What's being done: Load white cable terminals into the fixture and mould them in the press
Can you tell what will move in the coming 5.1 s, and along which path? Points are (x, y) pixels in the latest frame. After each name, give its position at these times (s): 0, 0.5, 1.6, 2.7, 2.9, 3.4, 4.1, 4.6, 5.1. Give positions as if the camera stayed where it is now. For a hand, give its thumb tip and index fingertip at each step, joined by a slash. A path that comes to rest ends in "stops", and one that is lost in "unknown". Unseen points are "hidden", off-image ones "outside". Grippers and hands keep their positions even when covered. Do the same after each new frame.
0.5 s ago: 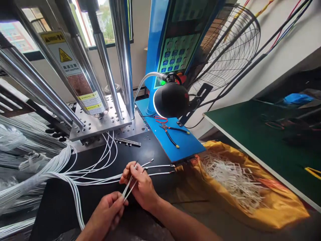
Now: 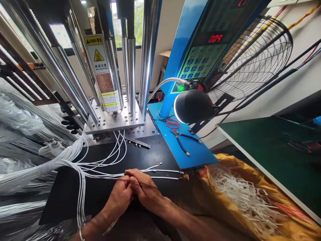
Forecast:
metal fixture bar: (137, 143) (134, 142) (128, 154) (124, 158) (124, 160) (125, 159) (124, 160) (124, 159) (123, 162)
bunch of white cables: (127, 182) (122, 177) (126, 173) (124, 178) (124, 180) (122, 180) (123, 182) stops
left hand: (139, 178)/(136, 191) (130, 171)/(130, 181) (132, 167)/(133, 176) (130, 168)/(131, 176) (131, 168)/(130, 177) (122, 163)/(124, 167) (122, 164)/(125, 169) (119, 162)/(123, 166) (119, 162)/(121, 172)
right hand: (132, 178)/(125, 175) (146, 147)/(141, 148) (134, 157)/(137, 166) (132, 163)/(137, 171) (132, 164)/(136, 172) (134, 163)/(138, 172) (133, 165)/(138, 173) (134, 164)/(138, 173) (132, 168)/(136, 176)

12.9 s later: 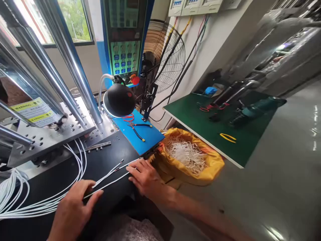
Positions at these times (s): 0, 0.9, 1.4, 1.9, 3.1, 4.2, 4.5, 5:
metal fixture bar: (99, 146) (99, 146) (99, 146) (99, 146) (87, 171) (85, 177) (83, 180) (85, 177)
bunch of white cables: (103, 183) (101, 187) outside (61, 236) (82, 198) (84, 203) stops
left hand: (104, 188)/(100, 185) (108, 183)/(107, 196) (80, 230)/outside (69, 215)/(82, 226) (88, 187)/(94, 192) (89, 187)/(94, 195) (90, 188)/(93, 197) (80, 186)/(87, 190)

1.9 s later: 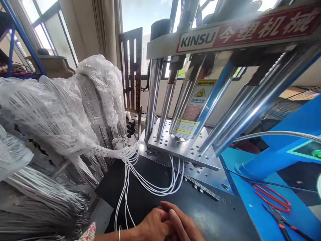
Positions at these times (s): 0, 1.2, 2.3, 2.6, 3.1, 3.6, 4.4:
metal fixture bar: (202, 189) (192, 193) (190, 196) (187, 197) (190, 196) (192, 197) (195, 197)
bunch of white cables: (163, 218) (181, 211) (185, 220) (184, 224) stops
left hand: (181, 215)/(175, 234) (194, 212)/(191, 221) (198, 215)/(194, 226) (198, 216)/(193, 226) (187, 200)/(185, 209) (188, 202)/(187, 211) (179, 191)/(180, 199)

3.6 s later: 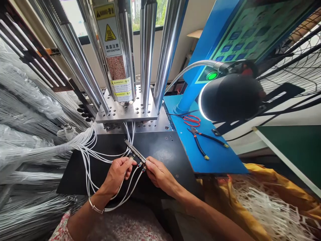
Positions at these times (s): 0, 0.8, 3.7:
metal fixture bar: (136, 153) (136, 153) (138, 159)
bunch of white cables: (130, 132) (130, 132) (127, 141)
left hand: (133, 159)/(136, 165) (126, 154)/(131, 159) (129, 147)/(130, 155)
right hand: (146, 161)/(150, 171) (145, 160)/(149, 169) (131, 119)/(132, 120)

